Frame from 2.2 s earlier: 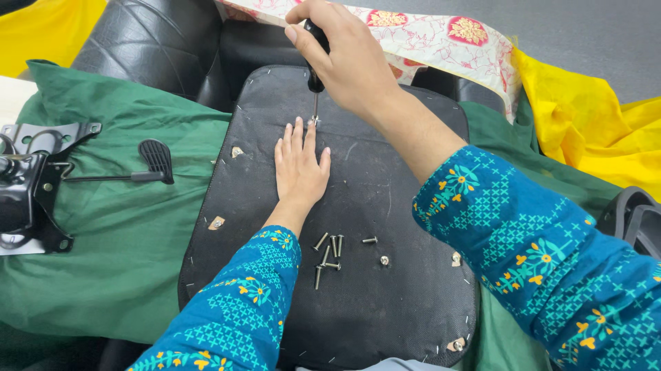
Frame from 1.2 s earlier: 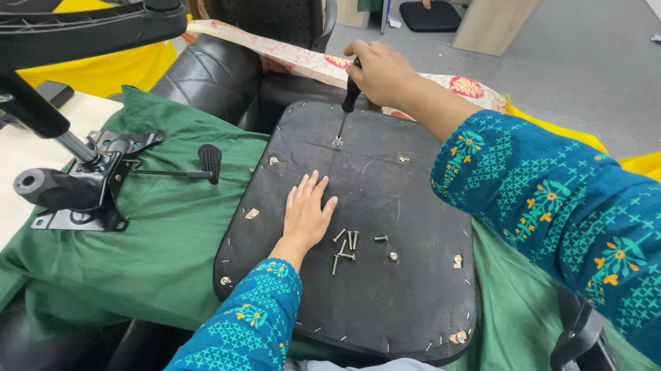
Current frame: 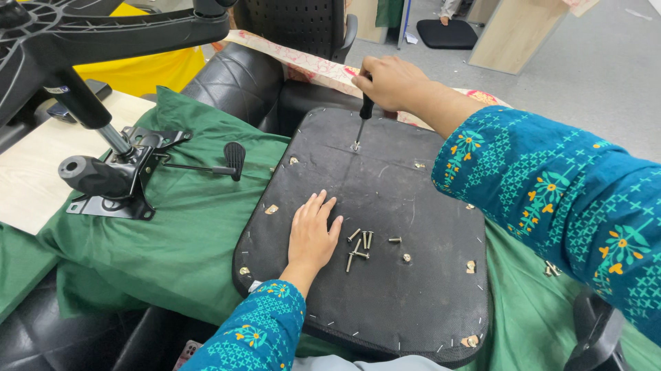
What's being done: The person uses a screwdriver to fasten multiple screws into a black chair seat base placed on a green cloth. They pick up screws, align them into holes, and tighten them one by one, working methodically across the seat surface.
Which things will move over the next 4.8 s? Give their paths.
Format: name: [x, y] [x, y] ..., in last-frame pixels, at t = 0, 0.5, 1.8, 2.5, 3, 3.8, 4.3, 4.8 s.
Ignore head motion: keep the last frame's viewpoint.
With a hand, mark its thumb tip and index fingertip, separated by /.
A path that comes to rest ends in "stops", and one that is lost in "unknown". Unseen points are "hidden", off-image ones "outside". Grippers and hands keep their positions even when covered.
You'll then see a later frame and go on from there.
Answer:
right hand: [362, 80]/[369, 76] [359, 81]/[368, 80] [364, 77]/[367, 70] [361, 79]/[364, 70] [361, 77]/[366, 70] [361, 75]/[364, 56] [365, 77]/[369, 57] [365, 76]/[363, 55]

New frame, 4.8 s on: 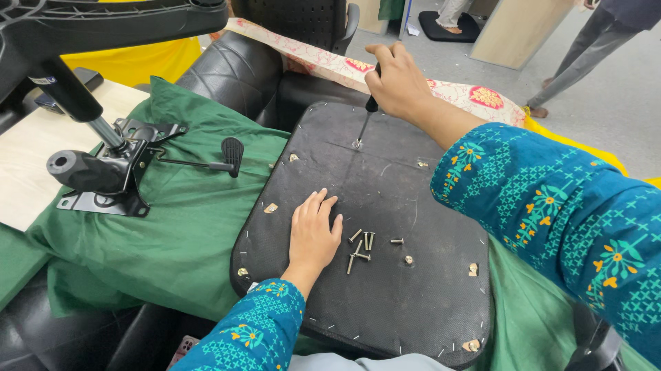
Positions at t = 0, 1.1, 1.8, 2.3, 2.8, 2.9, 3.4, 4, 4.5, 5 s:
right hand: [370, 71]/[368, 49] [369, 69]/[370, 42] [380, 67]/[381, 51] [371, 69]/[375, 50] [361, 66]/[360, 63] [361, 66]/[359, 58] [356, 69]/[364, 62] [363, 68]/[360, 63] [363, 74]/[364, 52] [372, 84]/[381, 80]

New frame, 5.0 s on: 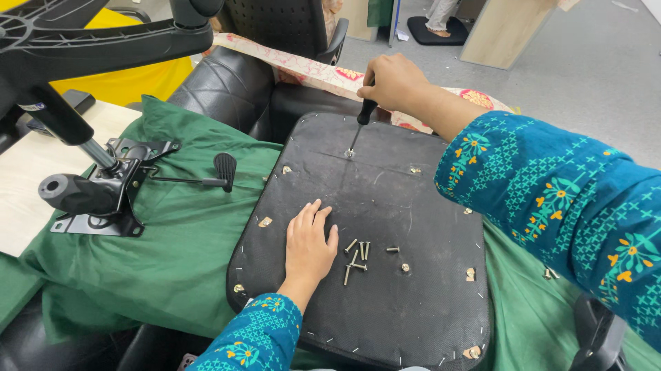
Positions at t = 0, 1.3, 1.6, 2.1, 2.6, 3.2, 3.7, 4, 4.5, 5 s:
left hand: [334, 227]/[327, 207] [335, 228]/[328, 207] [335, 228]/[327, 207] [334, 227]/[326, 206] [334, 228]/[326, 207] [333, 226]/[326, 206] [337, 211]/[331, 191] [336, 161]/[322, 144] [353, 138]/[348, 141] [358, 126]/[350, 127]
right hand: [363, 94]/[372, 90] [350, 91]/[352, 84] [352, 94]/[347, 81] [358, 90]/[365, 90] [346, 96]/[359, 86] [349, 83]/[350, 81] [355, 102]/[356, 79] [360, 99]/[361, 77] [357, 83]/[363, 55] [351, 76]/[369, 65]

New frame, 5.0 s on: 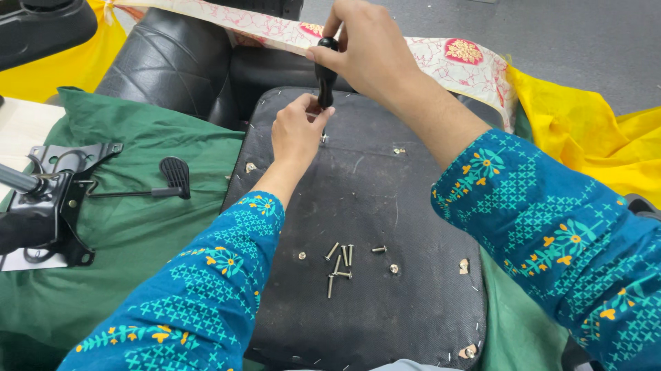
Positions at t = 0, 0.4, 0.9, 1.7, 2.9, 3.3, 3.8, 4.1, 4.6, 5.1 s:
left hand: [330, 111]/[322, 112] [329, 109]/[325, 110] [341, 98]/[329, 99] [337, 92]/[324, 77] [336, 93]/[324, 76] [335, 92]/[321, 78] [336, 95]/[318, 81] [337, 91]/[319, 84] [337, 92]/[321, 86] [332, 115]/[323, 111]
right hand: [313, 52]/[335, 36] [329, 50]/[325, 31] [327, 54]/[325, 32] [330, 47]/[328, 30] [329, 47]/[327, 31] [326, 51]/[327, 36] [330, 49]/[314, 34] [318, 52]/[319, 37] [323, 49]/[327, 36] [319, 60]/[327, 36]

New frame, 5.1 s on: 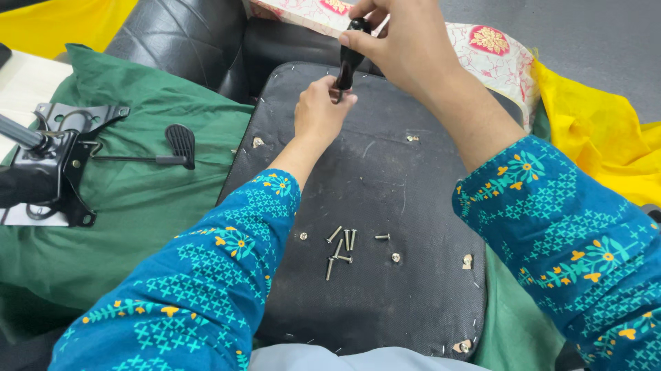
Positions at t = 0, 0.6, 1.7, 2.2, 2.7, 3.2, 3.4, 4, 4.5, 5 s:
black-handled screwdriver: [346, 71] [355, 68] [355, 73] [363, 74] [349, 67] [356, 78] [355, 68] [380, 89] [410, 143] [402, 154]
left hand: [353, 97]/[344, 93] [342, 118]/[343, 112] [343, 120]/[332, 120] [339, 121]/[337, 116] [338, 123]/[333, 121] [340, 122]/[331, 121] [338, 122]/[334, 121] [342, 123]/[331, 124] [334, 124]/[335, 112] [339, 122]/[327, 123]
right hand: [351, 37]/[362, 12] [366, 28]/[357, 8] [355, 28]/[358, 18] [368, 28]/[387, 25] [356, 27]/[351, 6] [353, 36]/[368, 32] [353, 24]/[359, 20] [403, 54]/[422, 47] [424, 164]/[426, 137] [408, 180]/[408, 156]

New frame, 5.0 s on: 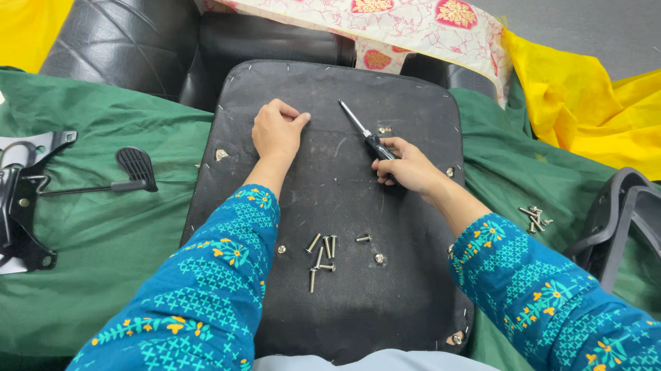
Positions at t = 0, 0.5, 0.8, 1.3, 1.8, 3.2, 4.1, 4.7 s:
black-handled screwdriver: [373, 141] [372, 141] [373, 142] [372, 140] [372, 141] [311, 81] stops
right hand: [380, 167]/[379, 142] [380, 165]/[380, 143] [379, 166]/[381, 144] [378, 164]/[380, 142] [378, 164]/[378, 139] [304, 77]/[313, 48] [309, 68]/[322, 43] [304, 67]/[320, 43]

